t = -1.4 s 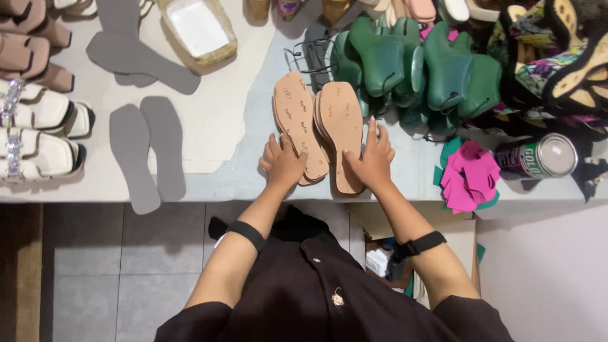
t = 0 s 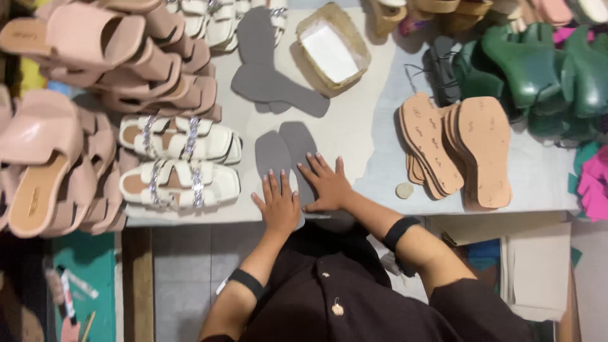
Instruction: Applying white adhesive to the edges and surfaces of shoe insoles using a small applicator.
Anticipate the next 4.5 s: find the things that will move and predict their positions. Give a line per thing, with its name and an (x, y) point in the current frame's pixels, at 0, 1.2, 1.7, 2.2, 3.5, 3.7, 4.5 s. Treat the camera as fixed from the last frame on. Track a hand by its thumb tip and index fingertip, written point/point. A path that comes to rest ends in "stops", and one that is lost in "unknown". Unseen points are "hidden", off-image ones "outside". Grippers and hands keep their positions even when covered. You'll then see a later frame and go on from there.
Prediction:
tan insole with grey reverse side: (306, 166) (348, 161) (351, 162) (352, 159) (302, 140) (302, 134) (296, 125)
grey insole: (277, 179) (284, 161) (286, 160) (284, 169) stops
small round glue applicator pad: (404, 191) (404, 191) (404, 191) (404, 191) (402, 117) (378, 86) hidden
left hand: (296, 192)/(283, 172) (312, 180)/(305, 156) (312, 180)/(310, 153) (365, 184)/(351, 154) (290, 157)/(285, 141) (289, 150)/(282, 139) (284, 137)/(281, 131)
right hand: (304, 213)/(301, 166) (351, 167)/(368, 138) (365, 177)/(363, 151) (416, 200)/(405, 180) (410, 124)/(405, 116) (384, 95)/(388, 89) (324, 37)/(318, 34)

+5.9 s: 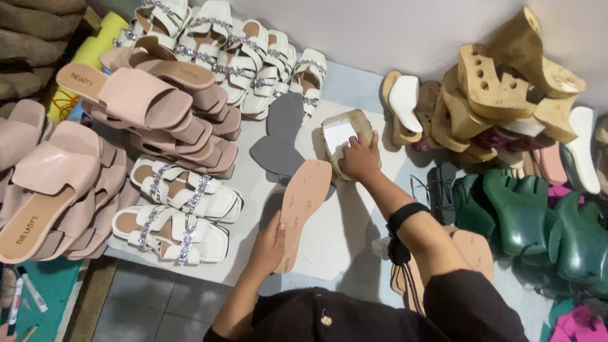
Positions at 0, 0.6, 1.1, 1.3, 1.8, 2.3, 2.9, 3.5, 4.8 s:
tan insole with grey reverse side: (299, 213) (315, 215) (312, 247) (312, 258) (311, 262) (306, 255) (319, 246) (320, 242) (328, 243)
small round glue applicator pad: (346, 145) (356, 197) (362, 227) (361, 232) (349, 225) (333, 220) (360, 202) (347, 229) (357, 223)
left hand: (283, 225)/(282, 210) (298, 226)/(299, 211) (289, 264)/(290, 245) (291, 276)/(291, 256) (288, 281)/(290, 260) (289, 273)/(289, 254) (310, 243)/(305, 223) (310, 242)/(295, 211) (321, 246)/(316, 215)
right hand: (340, 155)/(346, 147) (351, 199)/(360, 196) (371, 232)/(368, 228) (368, 236)/(366, 233) (355, 228)/(351, 224) (342, 225)/(336, 220) (371, 204)/(365, 199) (360, 231)/(349, 228) (369, 228)/(359, 223)

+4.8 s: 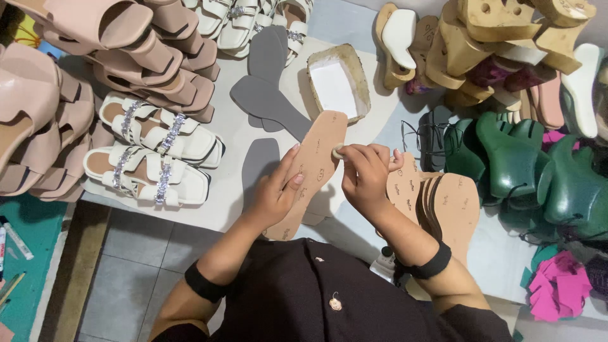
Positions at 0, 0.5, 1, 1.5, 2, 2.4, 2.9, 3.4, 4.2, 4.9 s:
tan insole with grey reverse side: (308, 174) (316, 165) (314, 166) (306, 168) (303, 153) (297, 150) (302, 142) (303, 136) (295, 121) (288, 112)
small round glue applicator pad: (338, 152) (339, 156) (355, 132) (353, 125) (324, 152) (346, 125) (297, 179) (312, 155) (306, 160) (327, 158)
left hand: (300, 176)/(295, 145) (306, 166)/(299, 134) (302, 174)/(300, 144) (296, 175)/(295, 144) (296, 160)/(290, 127) (284, 157)/(274, 124) (291, 149)/(279, 117) (291, 146)/(278, 114) (281, 131)/(261, 97) (272, 119)/(244, 84)
right hand: (351, 158)/(340, 152) (349, 161)/(341, 156) (369, 141)/(358, 132) (364, 133)/(357, 124) (336, 157)/(325, 152) (355, 137)/(350, 127) (317, 181)/(301, 180) (325, 158)/(315, 155) (320, 163)/(309, 161) (339, 161)/(330, 158)

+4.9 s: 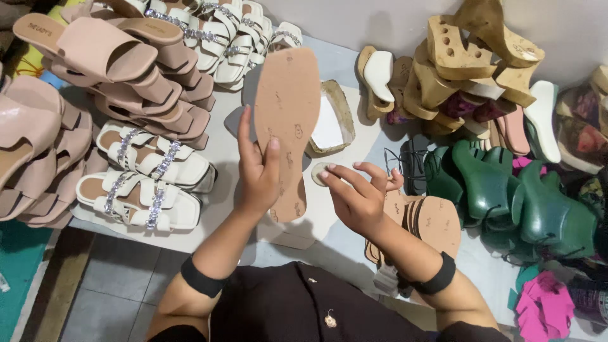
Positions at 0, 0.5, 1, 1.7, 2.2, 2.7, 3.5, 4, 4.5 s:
tan insole with grey reverse side: (285, 133) (279, 121) (264, 121) (305, 165) (318, 165) (319, 159) (315, 159) (302, 153) (319, 178)
small round glue applicator pad: (321, 174) (296, 199) (330, 179) (351, 150) (352, 132) (330, 140) (324, 142) (326, 167) (336, 185)
left hand: (271, 139)/(245, 108) (269, 137)/(262, 117) (258, 143)/(245, 129) (295, 170)/(291, 162) (306, 178)/(304, 171) (306, 177)/(302, 169) (301, 174)/(298, 167) (292, 160)/(291, 152) (258, 147)/(270, 137)
right hand: (332, 177)/(324, 174) (313, 203)/(298, 201) (335, 185)/(333, 177) (349, 154)/(356, 148) (349, 140)/(354, 133) (333, 151)/(333, 141) (329, 153)/(325, 142) (334, 166)/(331, 158) (341, 181)/(336, 178)

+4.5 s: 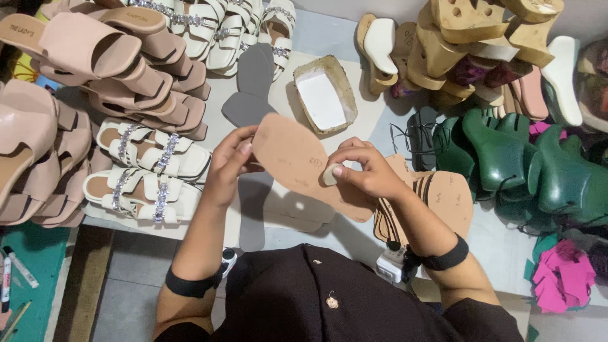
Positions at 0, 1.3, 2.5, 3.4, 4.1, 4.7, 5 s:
tan insole with grey reverse side: (312, 169) (320, 109) (300, 158) (302, 165) (292, 146) (280, 126) (298, 123)
small round glue applicator pad: (331, 175) (331, 139) (352, 114) (365, 120) (354, 119) (352, 104) (322, 103)
left hand: (245, 142)/(260, 129) (291, 162)/(283, 149) (269, 177)/(262, 166) (264, 187)/(260, 176) (256, 181)/(250, 168) (245, 172)/(238, 155) (264, 176)/(258, 160)
right hand: (335, 171)/(330, 167) (342, 144)/(330, 141) (351, 123)/(340, 126) (364, 126)/(354, 126) (363, 121)/(346, 130) (357, 117)/(350, 116) (332, 113)/(319, 109)

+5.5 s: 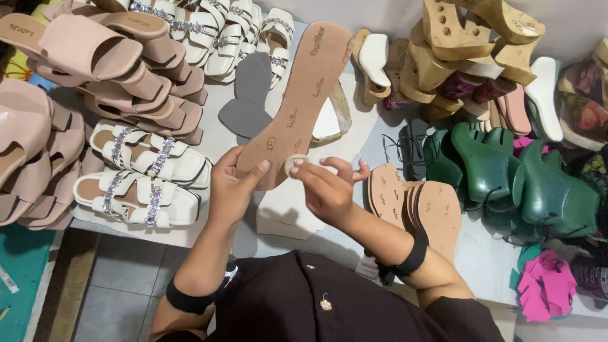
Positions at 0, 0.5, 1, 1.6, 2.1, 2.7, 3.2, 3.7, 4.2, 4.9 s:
tan insole with grey reverse side: (296, 109) (285, 98) (275, 82) (263, 81) (293, 118) (297, 133) (290, 110) (266, 115) (288, 214) (293, 213)
small round glue applicator pad: (295, 165) (316, 127) (288, 190) (272, 191) (358, 104) (301, 163) (278, 190) (291, 191) (371, 178) (365, 196)
left hand: (268, 163)/(264, 150) (266, 156)/(259, 140) (260, 145)/(251, 126) (255, 145)/(246, 130) (261, 169)/(254, 155) (271, 179)/(267, 165) (265, 165)/(261, 154) (250, 164)/(245, 153) (271, 213)/(270, 200) (298, 173)/(317, 145)
right hand: (306, 169)/(296, 167) (328, 136)/(316, 132) (294, 192)/(282, 190) (288, 193)/(269, 193) (366, 115)/(352, 116) (314, 172)/(298, 168) (290, 194)/(274, 193) (300, 196)/(287, 193) (375, 181)/(379, 169) (368, 202)/(368, 193)

